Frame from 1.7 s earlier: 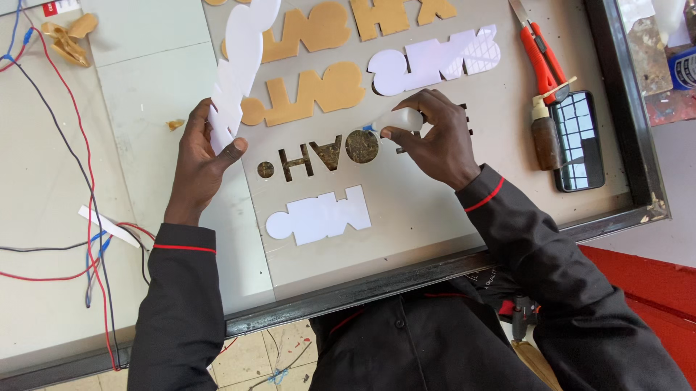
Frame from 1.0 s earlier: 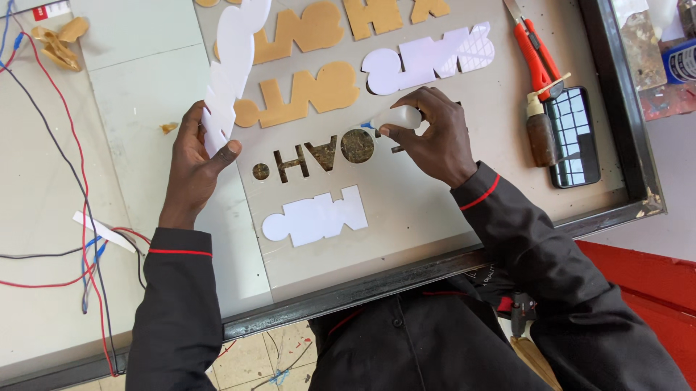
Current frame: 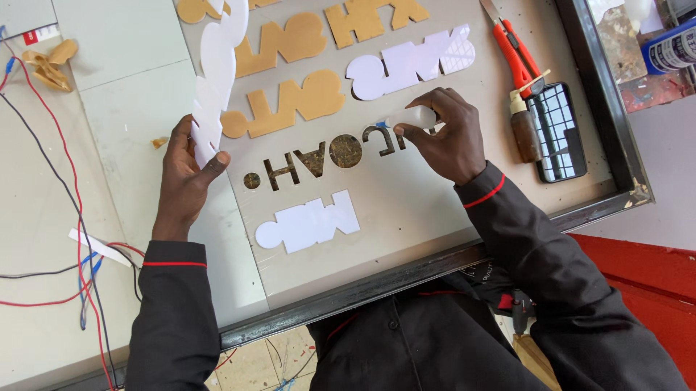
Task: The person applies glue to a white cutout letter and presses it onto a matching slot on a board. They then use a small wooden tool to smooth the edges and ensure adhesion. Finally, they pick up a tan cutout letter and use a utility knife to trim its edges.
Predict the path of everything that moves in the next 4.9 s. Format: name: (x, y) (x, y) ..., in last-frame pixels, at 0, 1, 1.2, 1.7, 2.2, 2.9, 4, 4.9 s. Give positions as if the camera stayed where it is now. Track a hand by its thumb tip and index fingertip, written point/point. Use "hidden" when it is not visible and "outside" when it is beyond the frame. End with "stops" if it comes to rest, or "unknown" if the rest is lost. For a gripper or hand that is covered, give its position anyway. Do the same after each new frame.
long white cutout lettering: (216, 74) (216, 70) (216, 70) (216, 71) (216, 66) (218, 61) stops
small glue bottle with blue nozzle: (411, 119) (441, 127) (445, 131) (448, 146) (440, 151) (427, 146) (434, 139) (423, 129)
right hand: (396, 122)/(409, 107) (422, 130)/(436, 114) (426, 133)/(439, 119) (433, 148)/(446, 134) (425, 156)/(437, 138) (415, 152)/(425, 135) (421, 143)/(434, 127) (412, 133)/(425, 117)

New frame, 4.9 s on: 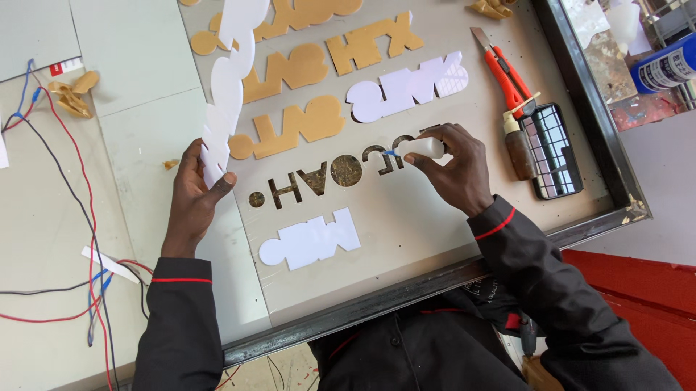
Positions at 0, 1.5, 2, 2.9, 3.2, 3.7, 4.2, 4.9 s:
long white cutout lettering: (227, 87) (226, 82) (217, 77) stops
small glue bottle with blue nozzle: (419, 149) (427, 149) (440, 139) (438, 140) (442, 139) (452, 137) (464, 142) (474, 157)
right hand: (408, 153)/(420, 138) (423, 157)/(434, 138) (430, 145)/(446, 128) (427, 142)/(440, 130) (430, 140)/(444, 129) (439, 137)/(454, 125) (451, 142)/(466, 130) (458, 156)/(476, 145)

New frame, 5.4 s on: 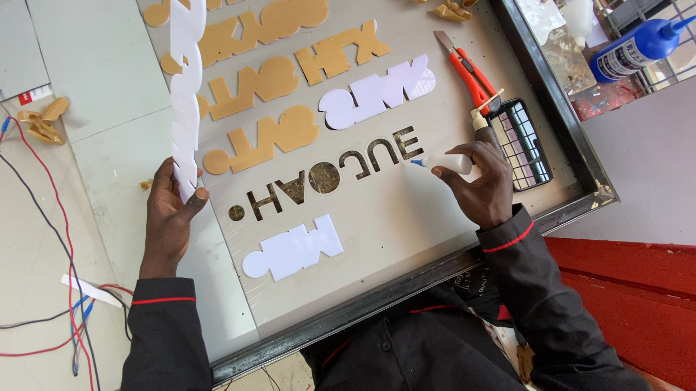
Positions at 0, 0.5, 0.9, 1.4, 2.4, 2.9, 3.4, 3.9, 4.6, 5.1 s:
small glue bottle with blue nozzle: (448, 164) (445, 168) (440, 167) (434, 159) (433, 158) (428, 150) (425, 148) (419, 150) (423, 158) (427, 163)
right hand: (433, 163)/(449, 151) (432, 168)/(447, 157) (427, 168)/(442, 157) (420, 165)/(436, 154) (419, 162)/(435, 153) (414, 156)/(431, 144) (417, 151)/(429, 137) (410, 154)/(422, 141) (413, 160)/(424, 148) (415, 166)/(426, 155)

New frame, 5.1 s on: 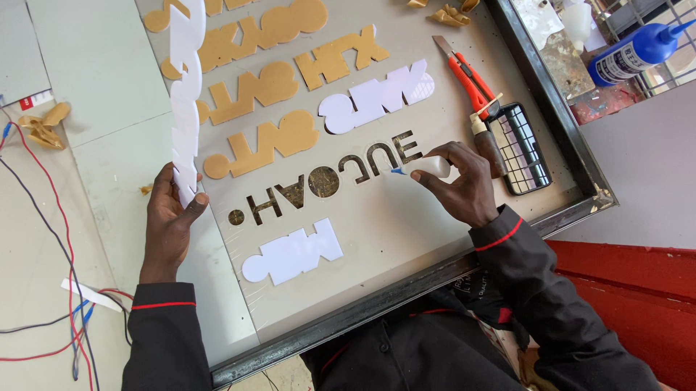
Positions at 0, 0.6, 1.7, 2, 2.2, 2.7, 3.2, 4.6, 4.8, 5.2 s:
small glue bottle with blue nozzle: (426, 167) (424, 172) (430, 168) (427, 169) (427, 168) (424, 163) (421, 159) (433, 141) stops
right hand: (414, 170)/(425, 159) (411, 174)/(422, 162) (418, 171)/(427, 160) (414, 175)/(427, 163) (413, 174)/(427, 161) (411, 170)/(425, 156) (412, 163)/(424, 149) (421, 146)/(436, 133) stops

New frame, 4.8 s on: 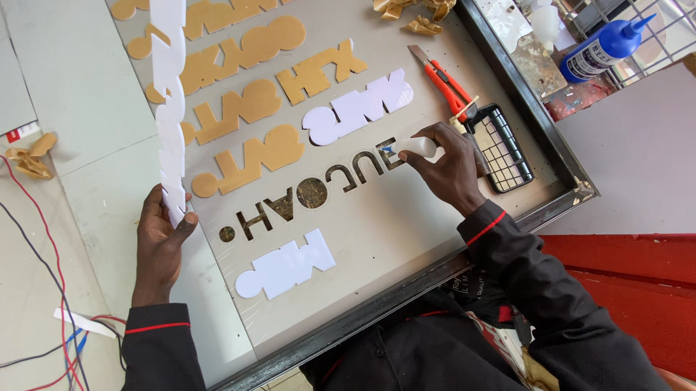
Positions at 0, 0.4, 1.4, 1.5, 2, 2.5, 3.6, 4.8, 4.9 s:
small glue bottle with blue nozzle: (414, 147) (414, 150) (421, 141) (424, 140) (431, 137) (438, 141) (427, 150) (444, 149) (445, 151)
right hand: (403, 153)/(414, 140) (405, 153)/(416, 142) (410, 145)/(424, 133) (412, 142)/(425, 132) (419, 139)/(435, 127) (425, 142)/(441, 130) (416, 152)/(428, 140) (432, 149)/(449, 137) (433, 152)/(449, 140)

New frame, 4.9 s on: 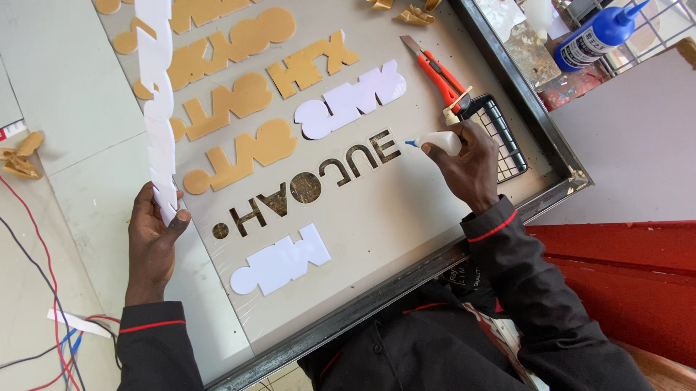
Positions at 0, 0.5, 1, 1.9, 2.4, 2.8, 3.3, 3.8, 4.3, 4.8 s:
small glue bottle with blue nozzle: (438, 142) (438, 148) (430, 151) (434, 152) (444, 151) (446, 155) (446, 159) (435, 163) (425, 167) (433, 164)
right hand: (426, 144)/(442, 131) (426, 149)/(440, 136) (418, 151)/(433, 139) (420, 154)/(438, 148) (429, 153)/(447, 145) (431, 157)/(449, 147) (431, 162)/(450, 156) (420, 169)/(434, 157) (413, 172)/(427, 160) (418, 170)/(434, 159)

